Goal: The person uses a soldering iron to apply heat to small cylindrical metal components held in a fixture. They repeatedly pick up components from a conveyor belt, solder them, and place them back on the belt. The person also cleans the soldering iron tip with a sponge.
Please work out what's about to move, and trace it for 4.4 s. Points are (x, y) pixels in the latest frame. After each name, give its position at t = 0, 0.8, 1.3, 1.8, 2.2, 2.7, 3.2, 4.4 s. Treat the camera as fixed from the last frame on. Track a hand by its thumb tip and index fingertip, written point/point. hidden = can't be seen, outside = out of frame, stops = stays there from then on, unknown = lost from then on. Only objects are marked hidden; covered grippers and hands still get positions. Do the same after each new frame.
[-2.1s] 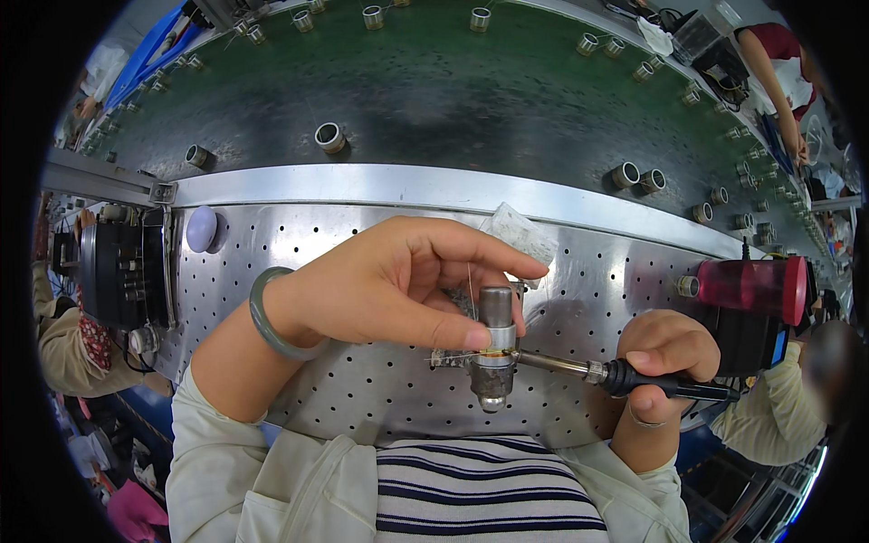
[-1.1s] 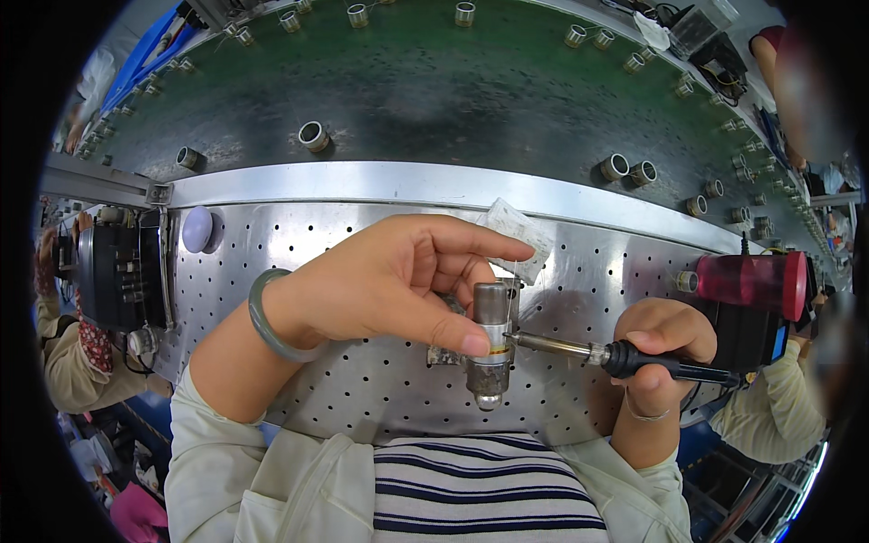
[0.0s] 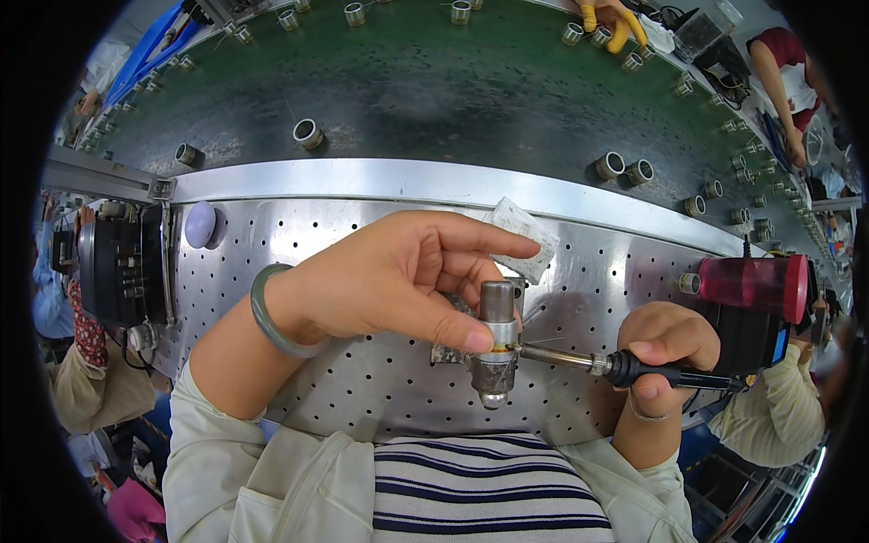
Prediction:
black-handled soldering iron: (623, 368) (629, 367) (655, 324) (642, 314) (657, 342) (672, 358) (673, 360) (619, 368)
small metal cylinder with wire leads: (498, 341) (499, 340) (297, 83) (221, 91) (184, 99) stops
small metal cylinder with wire leads: (639, 171) (639, 171) (639, 171) (639, 171) (639, 171) (639, 171) (565, 220) (502, 337)
left hand: (483, 351)/(531, 252) (489, 351)/(533, 247) (331, 111)/(330, 71) (257, 68)/(241, 38) (571, 182)/(590, 128) (556, 164)/(582, 101) (546, 222)/(540, 191) (473, 359)/(484, 331)
right hand: (622, 389)/(639, 349) (639, 382)/(649, 346) (687, 328)/(672, 311) (665, 317)/(658, 301) (670, 348)/(677, 328) (680, 368)/(687, 345) (680, 369)/(688, 343) (626, 382)/(636, 347)

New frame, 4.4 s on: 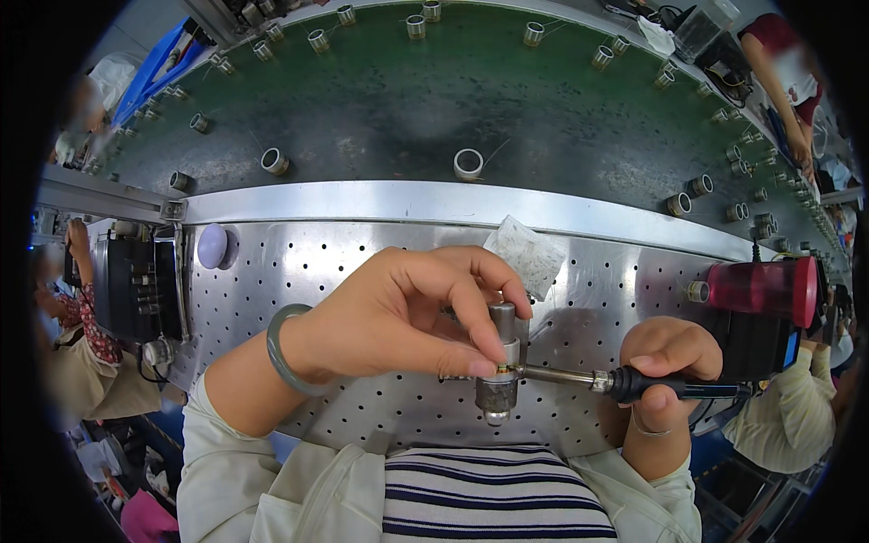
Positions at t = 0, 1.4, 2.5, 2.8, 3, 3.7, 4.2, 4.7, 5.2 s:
black-handled soldering iron: (626, 384) (624, 389) (628, 380) (631, 380) (628, 381) (628, 385) (623, 385) (637, 384) (668, 356)
small metal cylinder with wire leads: (505, 358) (499, 360) (502, 358) (503, 358) (502, 358) (504, 359) (503, 359) (503, 359) (381, 125)
left hand: (480, 378)/(490, 351) (490, 361)/(537, 279) (487, 367)/(529, 269) (489, 368)/(526, 269) (489, 368)/(527, 270) (491, 371)/(529, 268) (490, 368)/(525, 269) (495, 369)/(529, 270) (389, 150)/(395, 106)
right hand: (632, 397)/(642, 363) (621, 415)/(640, 372) (630, 403)/(645, 360) (634, 397)/(647, 361) (634, 398)/(645, 361) (627, 407)/(642, 366) (623, 405)/(640, 368) (638, 400)/(652, 365) (692, 365)/(685, 336)

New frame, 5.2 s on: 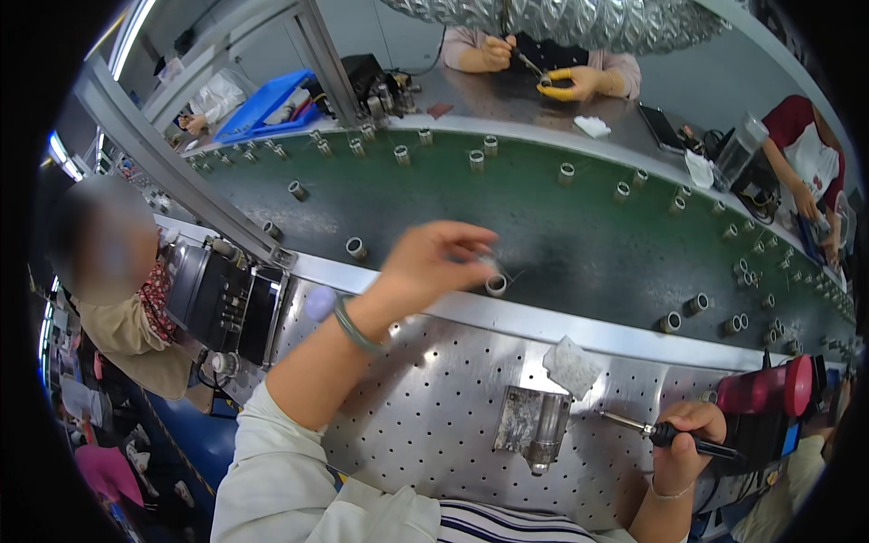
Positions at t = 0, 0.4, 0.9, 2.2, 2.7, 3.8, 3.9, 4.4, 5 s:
black-handled soldering iron: (663, 434) (649, 433) (622, 450) (642, 428) (633, 452) (628, 456) stops
small metal cylinder with wire leads: (486, 263) (414, 237) (348, 213) stops
small metal cylinder with wire leads: (698, 303) (698, 303) (698, 303) (544, 396) (542, 425) stops
left hand: (479, 274)/(486, 239) (361, 185)/(343, 166) (632, 310)/(672, 294) (532, 401)/(557, 385) (532, 426)/(557, 384) (527, 444)/(530, 429) (528, 444)/(530, 429) (527, 435)/(553, 410) (541, 436)/(576, 372)
right hand: (678, 438)/(678, 421) (655, 438)/(658, 426) (621, 455)/(635, 448) (651, 434)/(657, 422) (644, 458)/(649, 440) (625, 473)/(641, 443) stops

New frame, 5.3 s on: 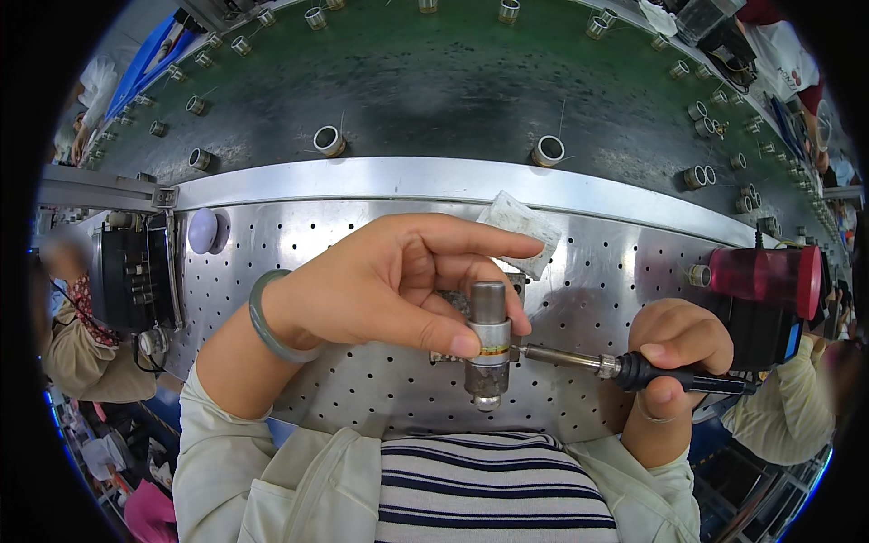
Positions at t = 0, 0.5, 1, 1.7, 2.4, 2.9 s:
left hand: (481, 354)/(533, 245) (482, 352)/(533, 242) (453, 339)/(513, 236) (472, 350)/(520, 255) (483, 355)/(523, 251) (482, 352)/(524, 252)
right hand: (634, 396)/(653, 352) (629, 406)/(649, 362) (663, 384)/(667, 341) (639, 390)/(653, 350) (622, 396)/(643, 350) (634, 390)/(646, 343)

